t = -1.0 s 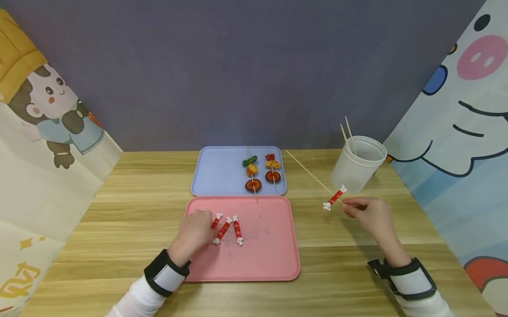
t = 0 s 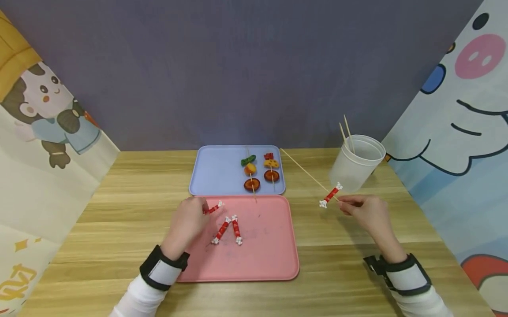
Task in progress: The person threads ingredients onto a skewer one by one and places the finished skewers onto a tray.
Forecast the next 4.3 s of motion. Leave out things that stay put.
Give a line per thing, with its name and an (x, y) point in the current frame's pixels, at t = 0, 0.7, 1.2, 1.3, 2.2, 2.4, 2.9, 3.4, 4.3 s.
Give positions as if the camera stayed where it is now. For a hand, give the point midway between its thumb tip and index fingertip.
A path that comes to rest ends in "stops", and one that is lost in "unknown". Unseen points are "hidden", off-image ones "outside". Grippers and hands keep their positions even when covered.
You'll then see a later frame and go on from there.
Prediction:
wooden skewer: (315, 180) (284, 178) (278, 184) (278, 184) (279, 184) (279, 185) (280, 185) (281, 185) (276, 182)
red and white toy sausage: (331, 195) (304, 192) (300, 197) (300, 197) (301, 197) (301, 198) (301, 198) (301, 197) (294, 198)
red and white toy sausage: (213, 210) (220, 165) (224, 154) (226, 153) (230, 152) (232, 152) (234, 155) (236, 156) (280, 183)
left hand: (209, 215) (219, 169) (222, 158) (223, 156) (229, 155) (230, 156) (233, 159) (237, 162) (277, 190)
right hand: (343, 202) (316, 200) (312, 203) (312, 203) (313, 204) (313, 204) (312, 205) (313, 204) (304, 207)

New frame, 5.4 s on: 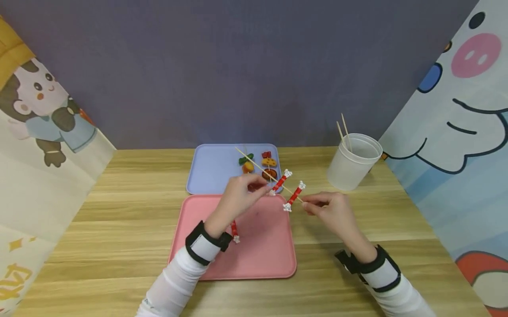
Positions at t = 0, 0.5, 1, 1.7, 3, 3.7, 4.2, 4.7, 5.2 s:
wooden skewer: (275, 180) (296, 180) (312, 177) (319, 177) (297, 173) (282, 178) stops
red and white toy sausage: (294, 195) (315, 196) (330, 194) (335, 193) (317, 190) (305, 194) stops
red and white toy sausage: (280, 182) (301, 183) (317, 181) (323, 180) (302, 176) (288, 181) stops
red and white toy sausage: (234, 229) (234, 229) (234, 229) (236, 228) (244, 174) (233, 152) (229, 146) (232, 147) (233, 148)
left hand: (271, 188) (243, 209) (234, 221) (229, 223) (238, 180) (228, 158) (223, 153) (227, 154) (228, 156)
right hand: (306, 204) (326, 205) (342, 201) (348, 201) (329, 198) (318, 202) (316, 202) stops

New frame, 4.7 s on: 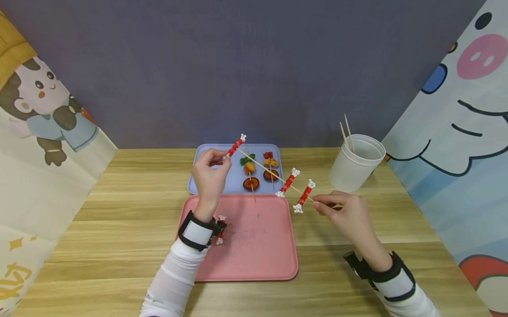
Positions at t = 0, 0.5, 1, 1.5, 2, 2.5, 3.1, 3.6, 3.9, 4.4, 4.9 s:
wooden skewer: (282, 180) (282, 181) (282, 180) (280, 181) (279, 181) (275, 181) (275, 181) (276, 181) (276, 180) (297, 173) (310, 172)
red and white toy sausage: (305, 195) (305, 196) (305, 197) (304, 198) (301, 199) (297, 200) (298, 201) (297, 201) (297, 203) (316, 196) (327, 194)
red and white toy sausage: (288, 182) (288, 182) (288, 184) (287, 185) (285, 185) (281, 186) (283, 187) (283, 187) (283, 187) (304, 179) (316, 178)
red and white toy sausage: (235, 147) (236, 148) (236, 148) (235, 146) (236, 148) (250, 155) (259, 165) (270, 172) (270, 173) (290, 166) (303, 165)
left hand: (229, 155) (230, 157) (230, 155) (232, 154) (231, 155) (243, 162) (255, 173) (265, 181) (266, 180) (246, 193) (230, 219)
right hand: (317, 203) (316, 204) (317, 205) (316, 205) (314, 206) (309, 208) (309, 209) (308, 211) (306, 213) (325, 205) (337, 203)

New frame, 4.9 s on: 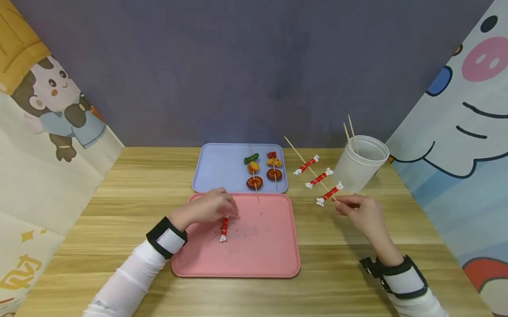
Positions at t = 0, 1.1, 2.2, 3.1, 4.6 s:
wooden skewer: (313, 172) (321, 175) (291, 173) (279, 177) (281, 177)
red and white toy sausage: (329, 194) (337, 196) (313, 194) (303, 196) (303, 198)
red and white toy sausage: (319, 178) (326, 182) (299, 180) (288, 182) (289, 183)
red and white toy sausage: (306, 165) (314, 168) (284, 167) (271, 170) (273, 171)
red and white toy sausage: (225, 227) (224, 228) (240, 171) (235, 143) (260, 158)
left hand: (233, 216) (226, 221) (234, 175) (231, 149) (257, 165)
right hand: (339, 203) (348, 204) (322, 203) (314, 205) (312, 207)

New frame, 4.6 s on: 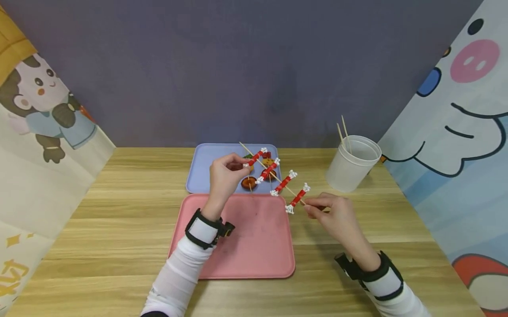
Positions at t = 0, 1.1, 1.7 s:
wooden skewer: (275, 177) (249, 173) (234, 168)
red and white toy sausage: (298, 198) (252, 192) (231, 181)
red and white toy sausage: (283, 183) (250, 175) (234, 168)
red and white toy sausage: (268, 171) (246, 161) (234, 157)
red and white toy sausage: (255, 158) (242, 148) (234, 147)
left hand: (252, 165) (200, 162) (157, 164)
right hand: (307, 207) (257, 203) (235, 191)

